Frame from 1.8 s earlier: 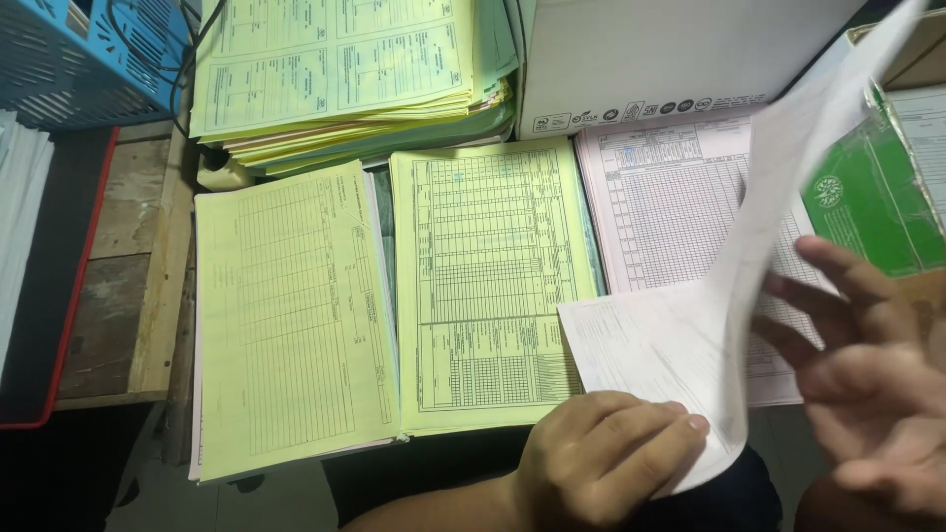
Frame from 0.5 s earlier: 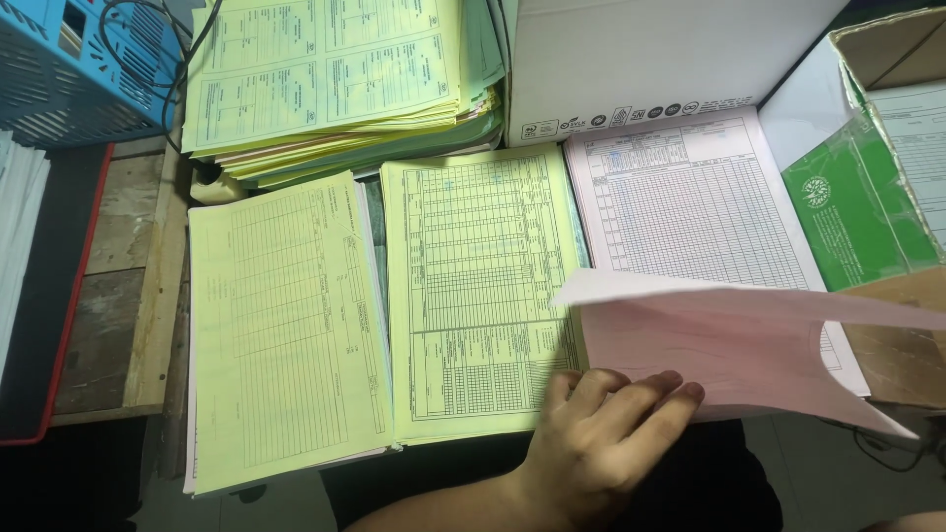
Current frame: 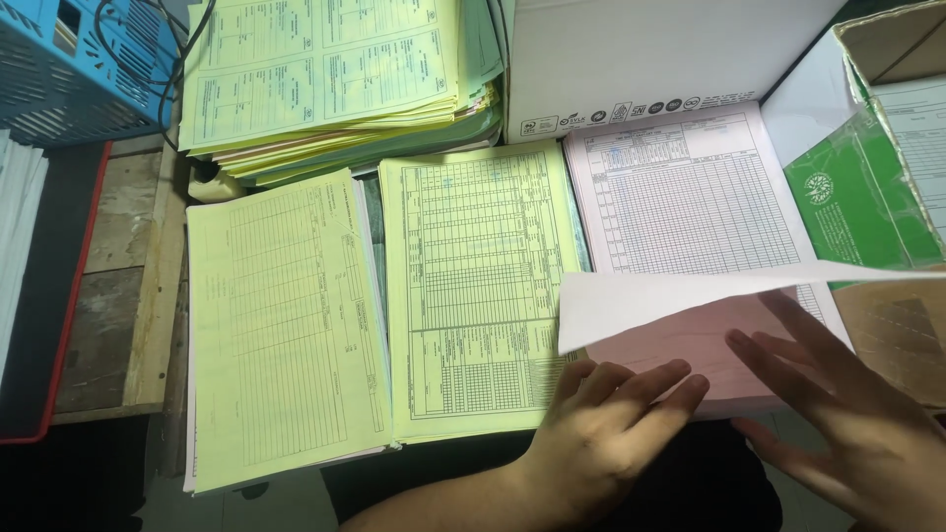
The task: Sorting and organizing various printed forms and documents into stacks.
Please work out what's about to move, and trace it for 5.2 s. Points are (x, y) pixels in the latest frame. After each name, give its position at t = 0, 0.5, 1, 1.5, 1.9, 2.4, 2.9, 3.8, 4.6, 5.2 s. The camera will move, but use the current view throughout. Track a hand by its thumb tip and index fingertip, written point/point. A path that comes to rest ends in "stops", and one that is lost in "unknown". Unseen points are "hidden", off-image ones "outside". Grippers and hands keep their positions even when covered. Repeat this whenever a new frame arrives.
pink sheet with faint print: (717, 313) (708, 304) (753, 234) (699, 250) (707, 257) (698, 253) stops
yellow lined form: (284, 327) (284, 327) (284, 327) (284, 327) (284, 327) (284, 327) (284, 327) (414, 317) (473, 286) (481, 287)
left hand: (689, 423)/(695, 379) (702, 451)/(688, 382) (679, 428)/(671, 375) (669, 418)/(669, 370) (669, 423)/(667, 386) (577, 451)/(586, 434) (309, 475)/(318, 434) (485, 464)/(492, 441) (448, 441)/(462, 407) (479, 435)/(402, 333)
right hand: (749, 440)/(730, 340) (755, 381)/(701, 340) (864, 312)/(806, 290) (861, 299)/(829, 275) (802, 357)/(766, 342) (729, 385)/(740, 335) (673, 361)/(661, 326) (522, 427)/(503, 418) (558, 416)/(548, 402) (541, 434)/(524, 387)

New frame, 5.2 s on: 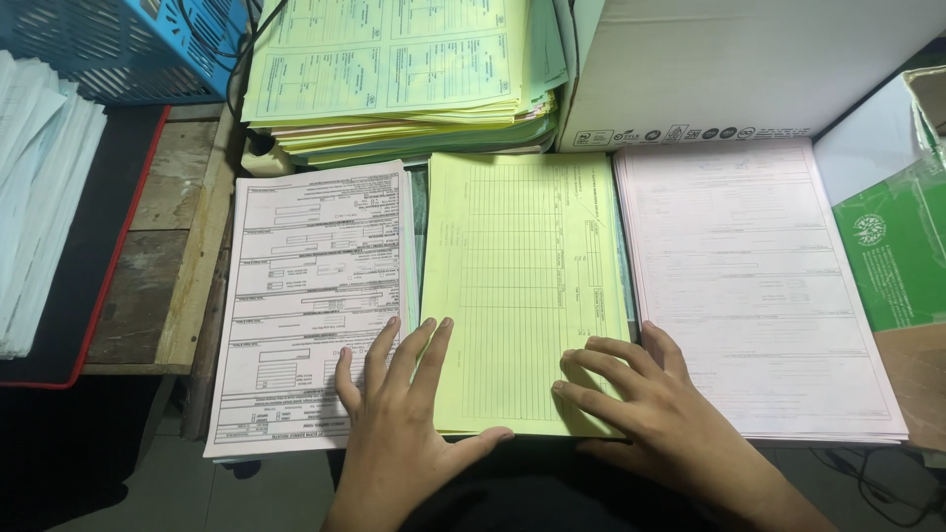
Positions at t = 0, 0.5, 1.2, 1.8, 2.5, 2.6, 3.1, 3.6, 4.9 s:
pink form with dark section bars: (313, 303) (313, 303) (320, 306) (317, 323) (699, 370) (711, 365) (662, 279) (728, 293) (748, 279)
left hand: (511, 433)/(448, 323) (407, 446)/(376, 388) (308, 447)/(304, 412) (348, 420)/(326, 401) (524, 519)/(559, 422) (523, 485)/(558, 418) (633, 444)/(653, 413) (605, 447)/(600, 408) (503, 428)/(506, 393)
right hand: (573, 439)/(561, 390) (581, 452)/(573, 387) (596, 447)/(574, 391) (568, 465)/(547, 419) (872, 334)/(858, 319) (912, 306)/(919, 321) (796, 464)/(818, 424) (848, 387)/(835, 369) (671, 400)/(659, 366)

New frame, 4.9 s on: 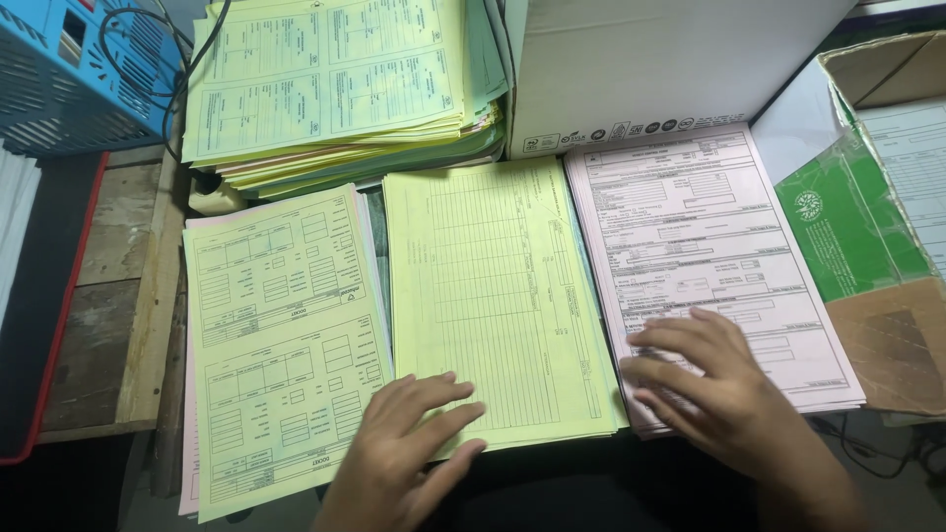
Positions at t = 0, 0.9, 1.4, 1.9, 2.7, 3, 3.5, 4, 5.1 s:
yellow two-part docket form: (284, 344) (281, 338) (512, 377) (600, 339) (489, 298) stops
left hand: (479, 448)/(478, 413) (316, 459)/(333, 471) outside/(485, 431) (413, 434)/(425, 409) (507, 431)/(505, 408) (527, 450)/(515, 423) (489, 415)/(498, 406) (482, 426)/(493, 400) (318, 490)/(316, 440)
right hand: (643, 397)/(627, 365) (535, 476)/(508, 447) (653, 370)/(635, 309) (862, 239)/(820, 208) (581, 413)/(570, 404) (603, 412)/(566, 399) (600, 404)/(566, 400) (591, 406)/(559, 395) (628, 413)/(591, 392)

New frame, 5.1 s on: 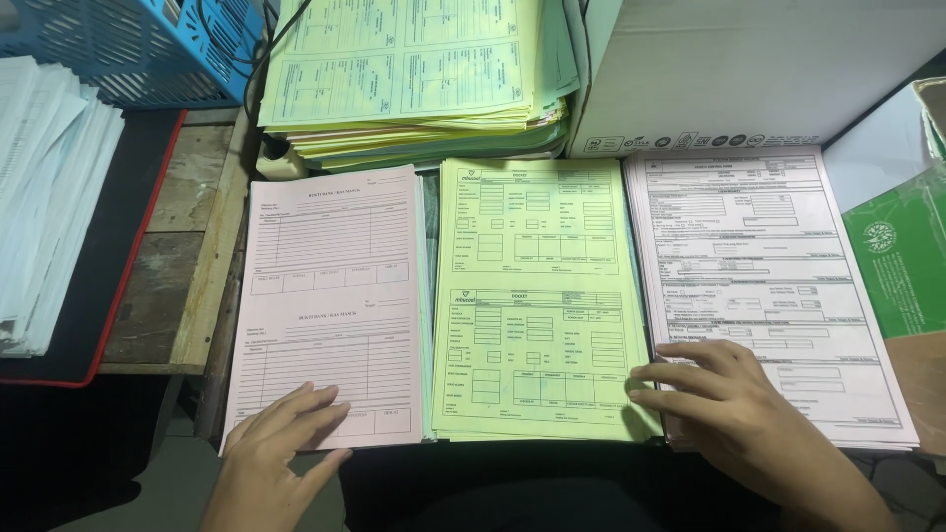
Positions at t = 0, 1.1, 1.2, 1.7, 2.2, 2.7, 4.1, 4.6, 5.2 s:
pink two-part voucher form: (328, 303) (326, 302) (327, 302) (584, 294) (757, 286) stops
yellow table form with emblem: hidden (332, 303) (332, 303) (332, 303) (332, 303) (332, 303) (327, 286) (499, 311) (535, 288)
left hand: (346, 454)/(349, 406) (301, 427)/(312, 406) (337, 422)/(346, 394) (614, 451)/(619, 442) (431, 378)/(437, 358) (386, 394)/(382, 363) (270, 403)/(297, 382) (530, 446)/(537, 439) (510, 421)/(525, 408)
right hand: (664, 421)/(629, 395) (656, 418)/(624, 396) (652, 411)/(624, 390) (669, 407)/(673, 408) (903, 414)/(871, 378) (852, 428)/(849, 346) (696, 409)/(685, 382) (590, 444)/(581, 432) (650, 409)/(629, 392)

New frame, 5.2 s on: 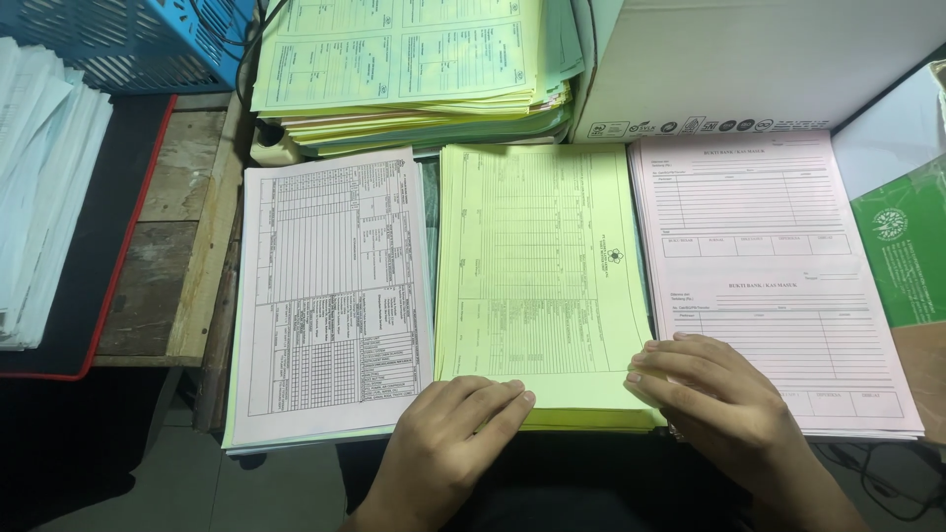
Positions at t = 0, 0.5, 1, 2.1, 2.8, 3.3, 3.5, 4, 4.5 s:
pink form with table and grid: (331, 293) (331, 293) (333, 284) (495, 307) (749, 283) (757, 271) stops
yellow table form with emblem: hidden hidden hidden (343, 296) (343, 296) (343, 296) (343, 296) (348, 276) (520, 257)
left hand: (512, 411)/(526, 397) (466, 433)/(439, 351) (337, 431)/(358, 395) (621, 454)/(615, 463) (440, 384)/(437, 350) (374, 389)/(355, 347) (371, 440)/(361, 375) (347, 394)/(347, 370) (545, 413)/(558, 398)
right hand: (653, 397)/(632, 381) (653, 402)/(624, 382) (667, 393)/(632, 364) (618, 430)/(607, 425) (875, 410)/(871, 411) (898, 394)/(819, 339) (808, 383)/(755, 345) (766, 372)/(734, 335) (616, 392)/(601, 381)

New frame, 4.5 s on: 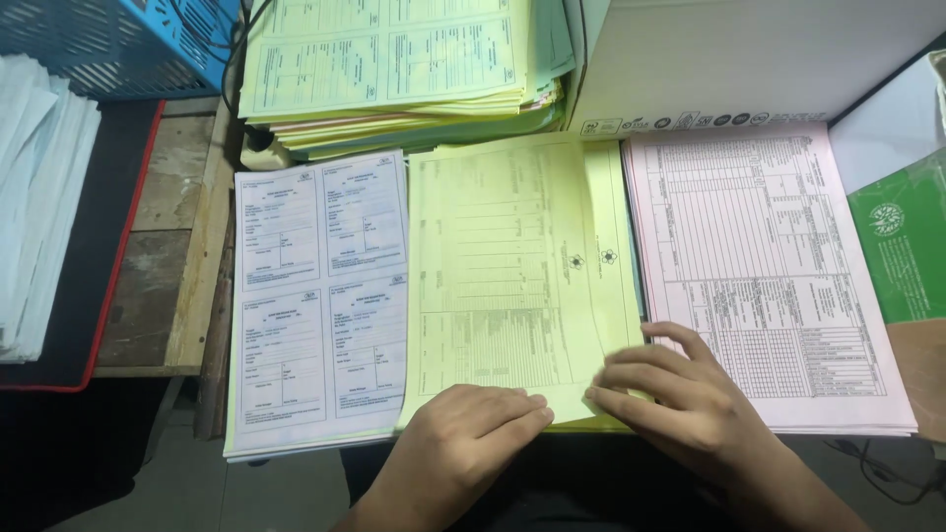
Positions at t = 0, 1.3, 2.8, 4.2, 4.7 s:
yellow table form with emblem: (503, 281) (538, 276) (533, 285) stops
pale pink four-panel form: (321, 299) (321, 299) (339, 276) (743, 267) (752, 259)
left hand: (534, 429)/(547, 414) (510, 439)/(509, 383) (392, 397)/(381, 386) (387, 360)/(380, 320) (389, 358)/(382, 319)
right hand: (605, 408)/(591, 395) (614, 476)/(602, 389) (598, 433)/(583, 377) (742, 439)/(741, 340) (709, 376)/(703, 319)

